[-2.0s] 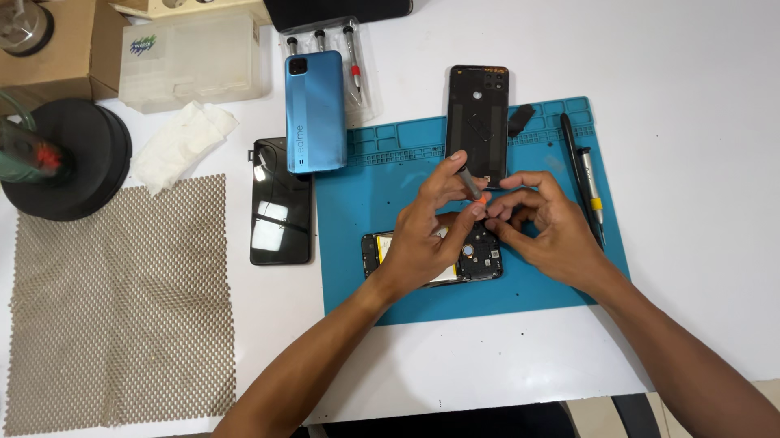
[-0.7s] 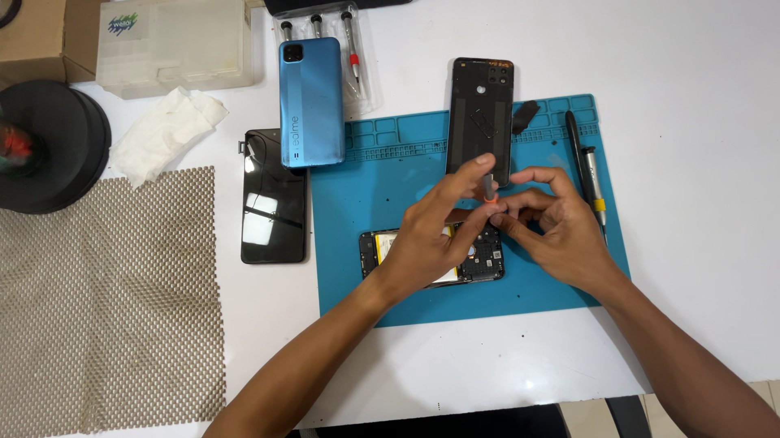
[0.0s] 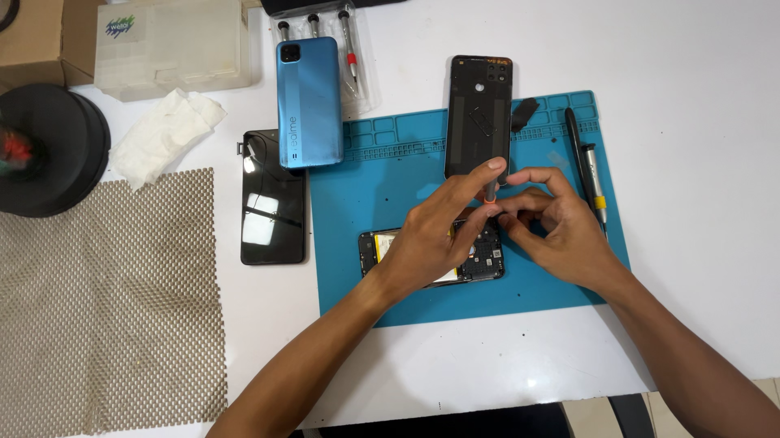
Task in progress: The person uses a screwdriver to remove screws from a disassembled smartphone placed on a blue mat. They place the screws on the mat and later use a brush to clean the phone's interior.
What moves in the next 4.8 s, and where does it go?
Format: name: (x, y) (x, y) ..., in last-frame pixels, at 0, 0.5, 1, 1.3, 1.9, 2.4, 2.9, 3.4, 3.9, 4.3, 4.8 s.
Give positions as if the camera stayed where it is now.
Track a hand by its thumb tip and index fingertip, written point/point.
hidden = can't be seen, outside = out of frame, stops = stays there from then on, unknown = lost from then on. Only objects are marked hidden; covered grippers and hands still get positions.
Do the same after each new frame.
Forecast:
screwdriver with orange band: (490, 195) (495, 198) (502, 200) (500, 200) (503, 202) (498, 206) (510, 202) (506, 198) (508, 206) (422, 165) (383, 191)
left hand: (496, 217)/(498, 161) (492, 219)/(510, 166) (504, 219)/(523, 177) (506, 209)/(523, 171) (504, 213)/(523, 173) (508, 233)/(521, 186) (512, 223)/(534, 176) (502, 220)/(517, 164) (503, 226)/(520, 175) (425, 188)/(404, 119) (374, 200)/(370, 175)
right hand: (507, 222)/(508, 182) (506, 224)/(509, 181) (498, 217)/(510, 173) (499, 215)/(512, 160) (498, 215)/(513, 156) (501, 226)/(507, 173) (526, 201)/(518, 158) (518, 203)/(517, 165) (522, 202)/(517, 161) (534, 202)/(543, 172) (614, 121)/(597, 139)

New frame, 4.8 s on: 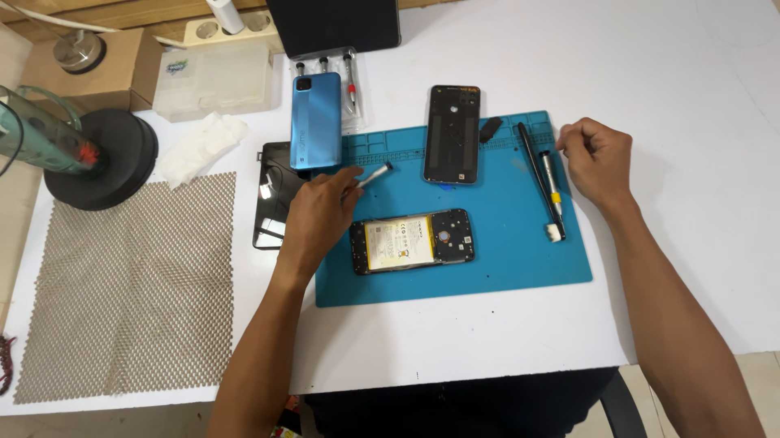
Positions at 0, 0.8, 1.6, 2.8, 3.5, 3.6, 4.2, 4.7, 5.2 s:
opened smartphone with exposed battery: (412, 241) (412, 242) (411, 238) (408, 243) (406, 236) (406, 235) (403, 237) (403, 219) (409, 196)
black cleaning brush: (540, 181) (539, 181) (552, 166) (535, 119) (526, 135) (526, 135) (535, 138) (491, 172) (459, 204)
screwdriver with yellow band: (553, 190) (553, 190) (588, 210) (578, 186) stops
left hand: (360, 190)/(358, 170) (406, 282)/(393, 210) (409, 291)/(403, 217) (417, 253)/(401, 228) (409, 233)/(397, 219) (407, 234)/(396, 221) (407, 234)/(394, 223) (400, 217)/(396, 197) (408, 213)/(401, 172)
right hand: (571, 132)/(558, 148) (522, 166)/(538, 161) (550, 132)/(552, 144) (559, 135)/(569, 128) (552, 145)/(561, 140) (553, 145)/(562, 139) (562, 144)/(573, 147) (523, 175)/(532, 171) (478, 212)/(493, 225)

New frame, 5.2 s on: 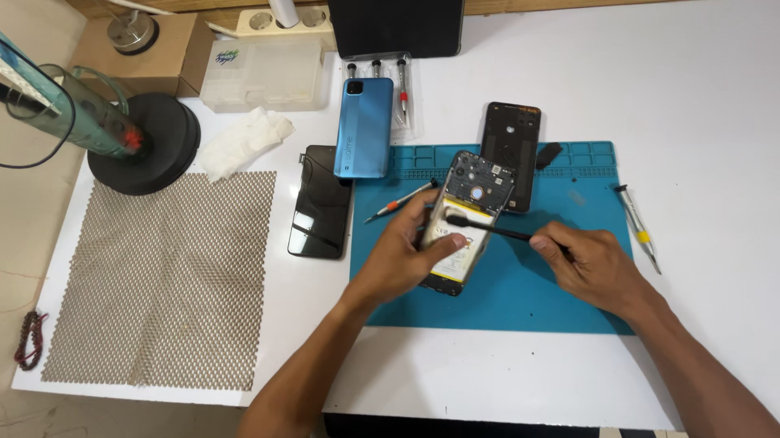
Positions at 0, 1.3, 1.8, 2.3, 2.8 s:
opened smartphone with exposed battery: (464, 223) (443, 218) stops
black cleaning brush: (518, 236) (529, 224) (520, 237) (509, 247) (514, 244)
left hand: (463, 241)/(456, 195) (439, 280)/(454, 170) (440, 276)/(456, 175) (438, 271)/(450, 174) (441, 273)/(457, 180)

